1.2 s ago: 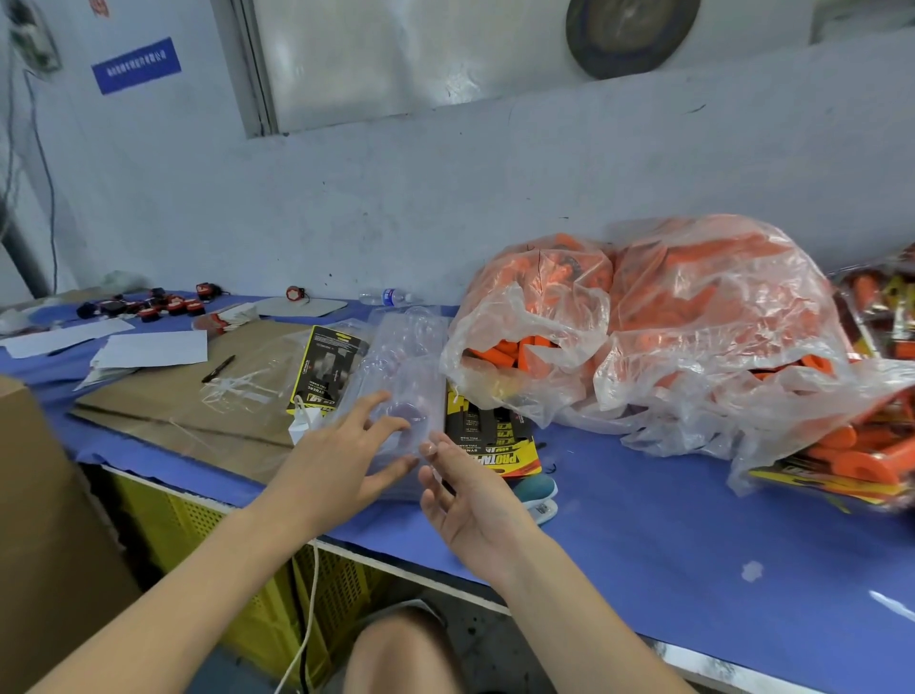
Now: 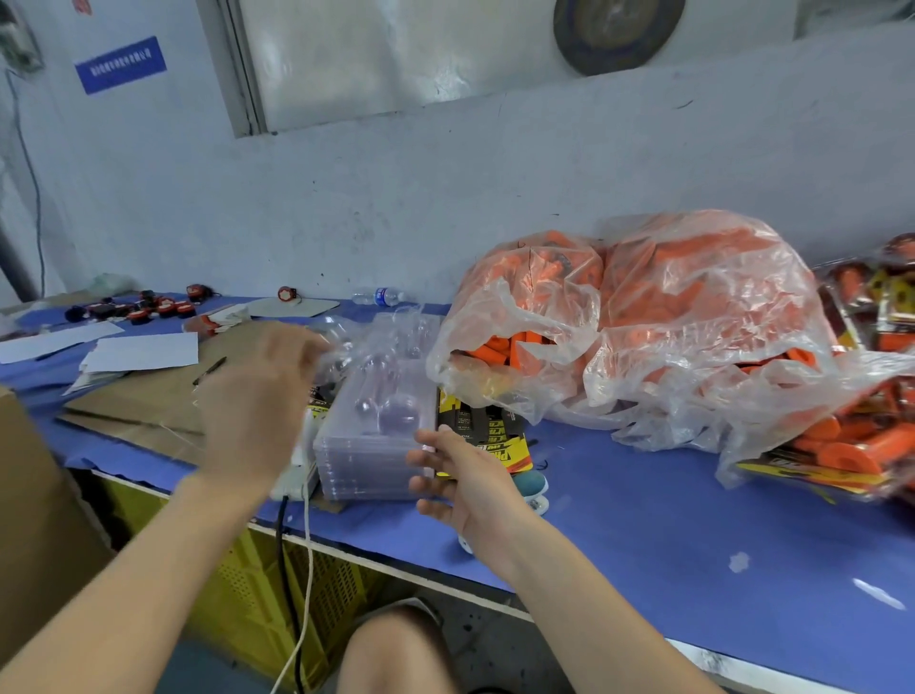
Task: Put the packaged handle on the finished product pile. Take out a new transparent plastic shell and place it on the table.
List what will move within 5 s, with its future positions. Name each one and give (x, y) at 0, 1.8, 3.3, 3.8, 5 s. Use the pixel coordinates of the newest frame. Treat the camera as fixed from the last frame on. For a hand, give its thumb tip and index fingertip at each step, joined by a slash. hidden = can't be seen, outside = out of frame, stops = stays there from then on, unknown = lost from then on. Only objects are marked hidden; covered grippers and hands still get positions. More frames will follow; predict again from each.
transparent plastic clamshell: (323, 365) (703, 510) (692, 537) (789, 578) (789, 578)
left hand: (317, 335)/(315, 346) (611, 487)/(622, 483) (504, 425)/(509, 424) (520, 465)/(517, 444) (533, 431)/(537, 438)
right hand: (434, 431)/(411, 439) (744, 561)/(723, 545) (662, 439)/(668, 458) (663, 460)/(641, 451) (533, 430)/(535, 410)

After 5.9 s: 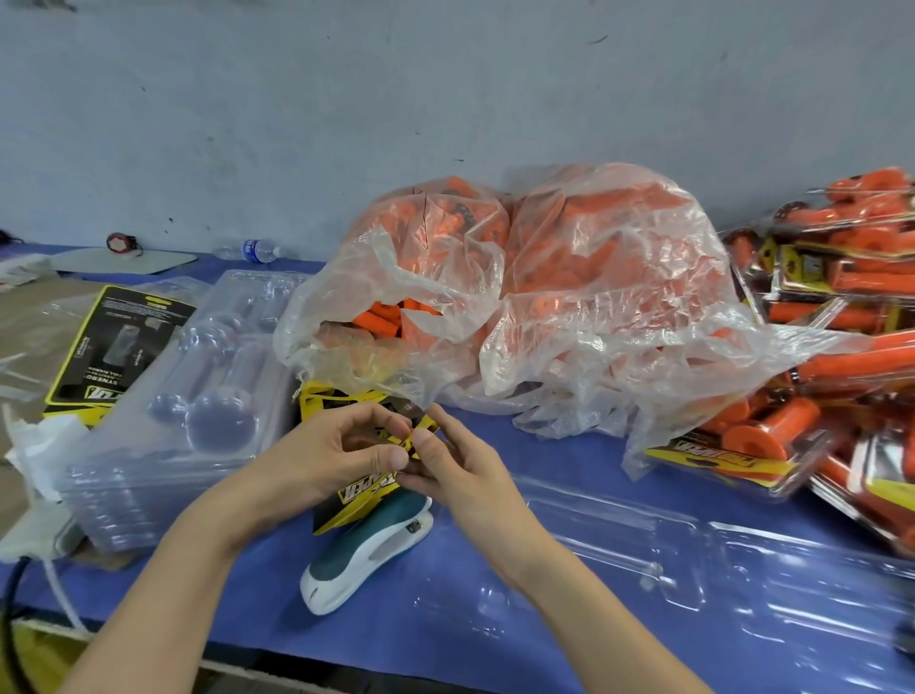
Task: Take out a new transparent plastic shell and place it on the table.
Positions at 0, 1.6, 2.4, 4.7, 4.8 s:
transparent plastic clamshell: (701, 584) (701, 584) (701, 584) (846, 547) (806, 567)
black and yellow insert card: (363, 455) (323, 163) (456, 439) (330, 385) (345, 388)
left hand: (414, 454)/(414, 431) (252, 20)/(270, 77) (407, 383)/(415, 391) (249, 329)/(284, 344) (277, 325)/(307, 347)
right hand: (412, 431)/(422, 394) (450, 411)/(431, 400) (756, 509)/(725, 468) (840, 623)/(848, 651) (800, 615)/(804, 637)

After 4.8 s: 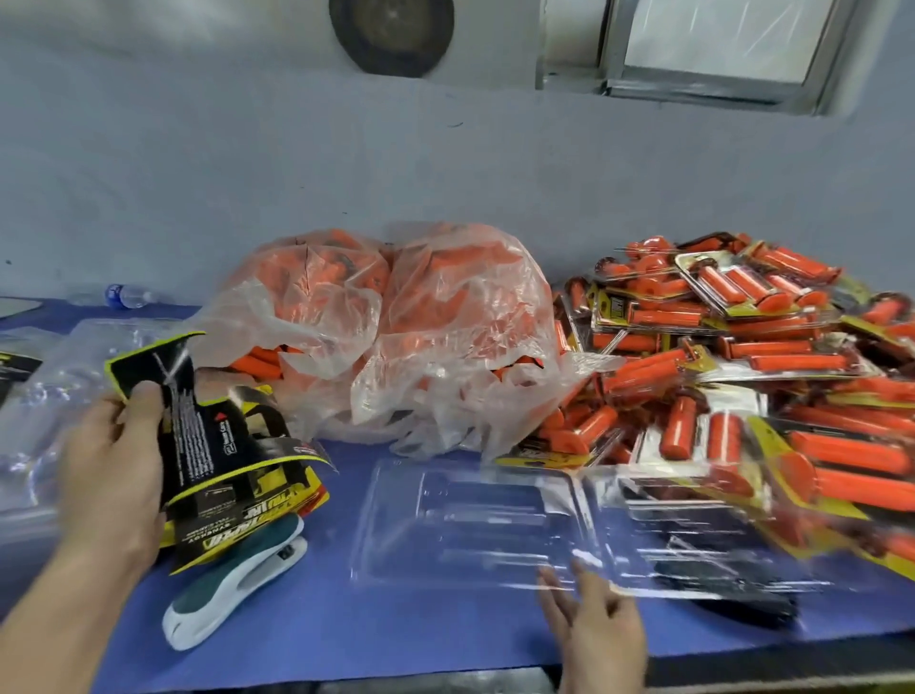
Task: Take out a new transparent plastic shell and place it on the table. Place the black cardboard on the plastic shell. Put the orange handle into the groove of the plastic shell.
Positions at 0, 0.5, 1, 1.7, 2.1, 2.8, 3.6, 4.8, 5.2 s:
transparent plastic clamshell: (586, 527) (560, 534) (555, 542) (540, 538) (537, 535) (545, 532) (544, 533) (554, 540) (554, 540)
black and yellow insert card: (207, 426) (434, 520) (450, 557) (455, 542) stops
left hand: (136, 374)/(170, 392) (357, 467)/(359, 477) (370, 510)/(353, 504) (389, 537)/(384, 502) (359, 553)/(377, 549) (334, 582)/(339, 609) (326, 560)/(338, 575) unknown
right hand: (584, 563)/(585, 578) (592, 645)/(596, 631) (554, 513)/(544, 500) (546, 529)/(545, 512) (553, 533)/(554, 512) (577, 514)/(563, 535) (568, 480)/(545, 502) (569, 426)/(552, 429) (572, 420)/(557, 424)

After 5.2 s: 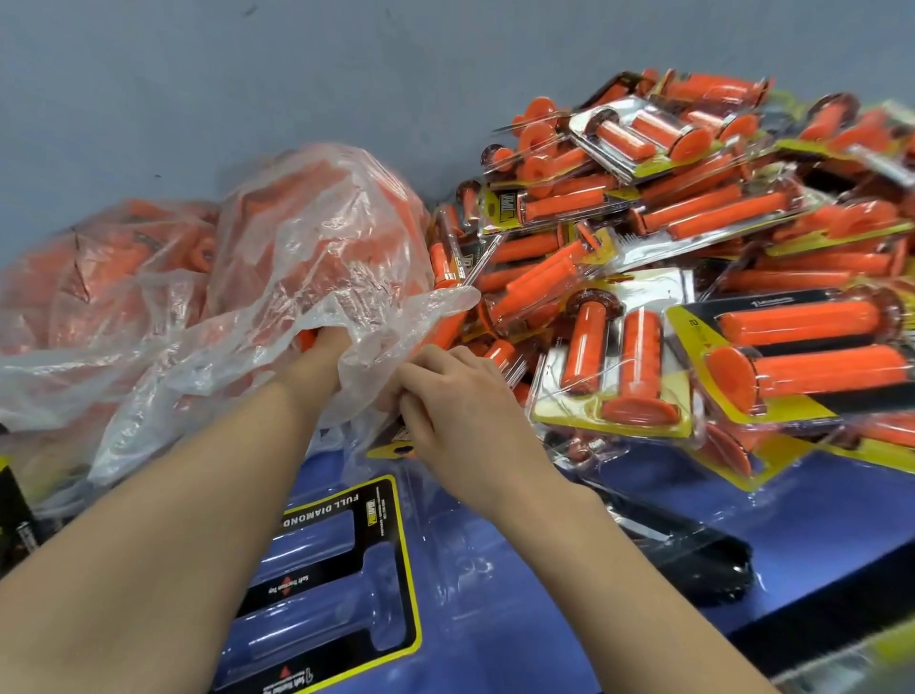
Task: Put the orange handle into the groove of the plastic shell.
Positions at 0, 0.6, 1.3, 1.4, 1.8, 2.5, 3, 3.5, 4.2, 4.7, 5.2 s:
orange handle grip: hidden hidden (111, 454) (115, 441) (168, 535) (195, 513) (235, 556) (258, 564) (270, 555) stops
right hand: (406, 392)/(389, 403) (396, 393)/(376, 406) (273, 476)/(288, 371) (239, 504)/(267, 366) (239, 562)/(253, 489) (265, 529)/(267, 459) (387, 506)/(377, 480) (382, 522)/(382, 505) (334, 466)/(330, 451) (355, 428)/(349, 427) (358, 426)/(349, 424)

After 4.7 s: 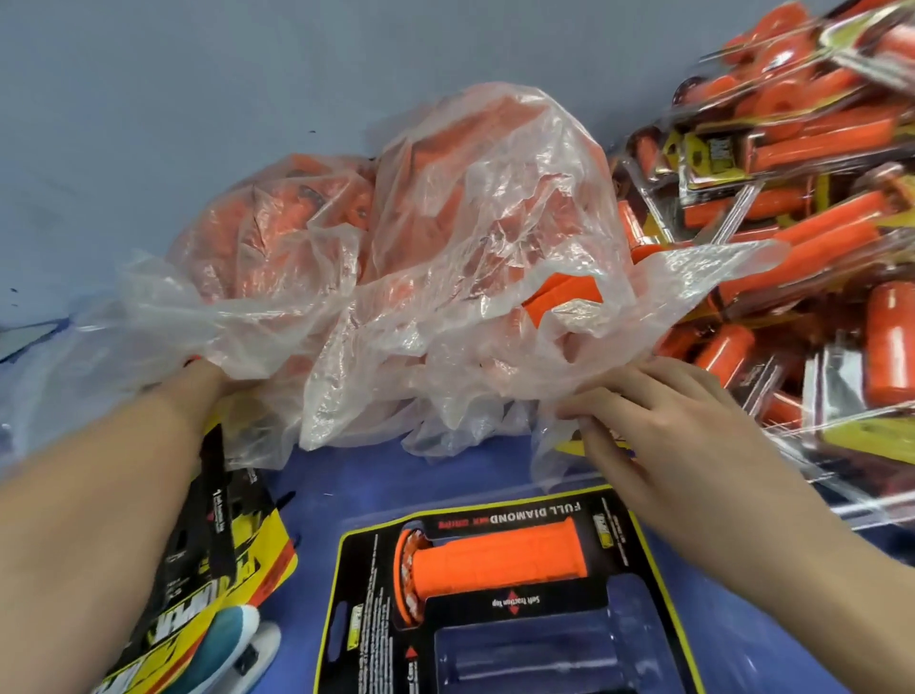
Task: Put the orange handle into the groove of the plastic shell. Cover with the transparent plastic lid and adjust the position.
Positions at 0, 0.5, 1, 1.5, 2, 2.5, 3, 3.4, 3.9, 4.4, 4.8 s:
transparent plastic clamshell: (672, 601) (672, 601) (672, 601) (672, 601) (672, 601) (672, 601) (673, 592) (672, 595) (682, 591) (666, 540) (621, 559)
orange handle grip: hidden hidden (172, 403) (417, 572) (443, 607) (444, 616) (560, 655) (576, 648) (558, 680) stops
right hand: (597, 426)/(573, 421) (601, 424)/(577, 418) (563, 477)/(536, 459) (498, 527)/(448, 473) (529, 542)/(483, 522) (539, 589)/(485, 514) (686, 415)/(640, 394) (692, 417)/(649, 414) (801, 548)/(758, 551) outside outside

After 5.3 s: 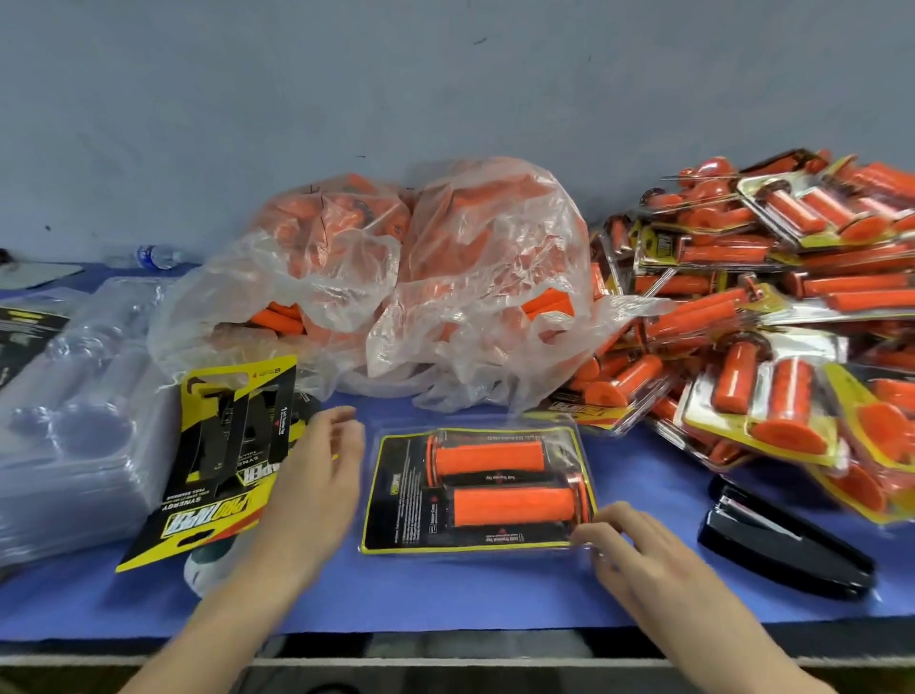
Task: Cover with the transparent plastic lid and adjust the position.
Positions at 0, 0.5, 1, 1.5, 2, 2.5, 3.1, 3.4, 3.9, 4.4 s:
transparent plastic clamshell: (479, 486) (455, 470) (460, 478) (507, 480) (472, 503) (486, 515) (466, 484) (481, 483) (484, 487) (523, 484)
black and yellow insert card: (476, 491) (456, 471) (462, 478) (505, 481) (472, 504) (486, 516) (466, 485) (482, 484) (485, 487) (523, 485)
orange handle grip: (486, 458) (481, 450) (485, 453) (512, 452) (465, 466) (472, 472) (430, 474) (448, 474) (468, 501) (517, 496)
orange handle grip: (520, 505) (508, 490) (509, 498) (549, 485) (521, 477) (530, 472) (450, 437) (462, 439) (458, 452) (487, 456)
left hand: (353, 419)/(359, 413) (498, 511)/(508, 518) (521, 520)/(514, 534) (415, 503)/(400, 519) (448, 573)/(432, 588) (407, 533)/(405, 531) (478, 550)/(476, 553) (492, 530)/(482, 538) (517, 538)/(502, 548) (434, 508)/(427, 525)
right hand: (603, 550)/(581, 545) (559, 535)/(558, 525) (562, 535)/(578, 540) (626, 508)/(634, 505) (511, 538)/(499, 549) (561, 543)/(552, 544) (496, 602)/(494, 559) (530, 547)/(541, 562) (546, 547)/(551, 549) (616, 520)/(629, 534)

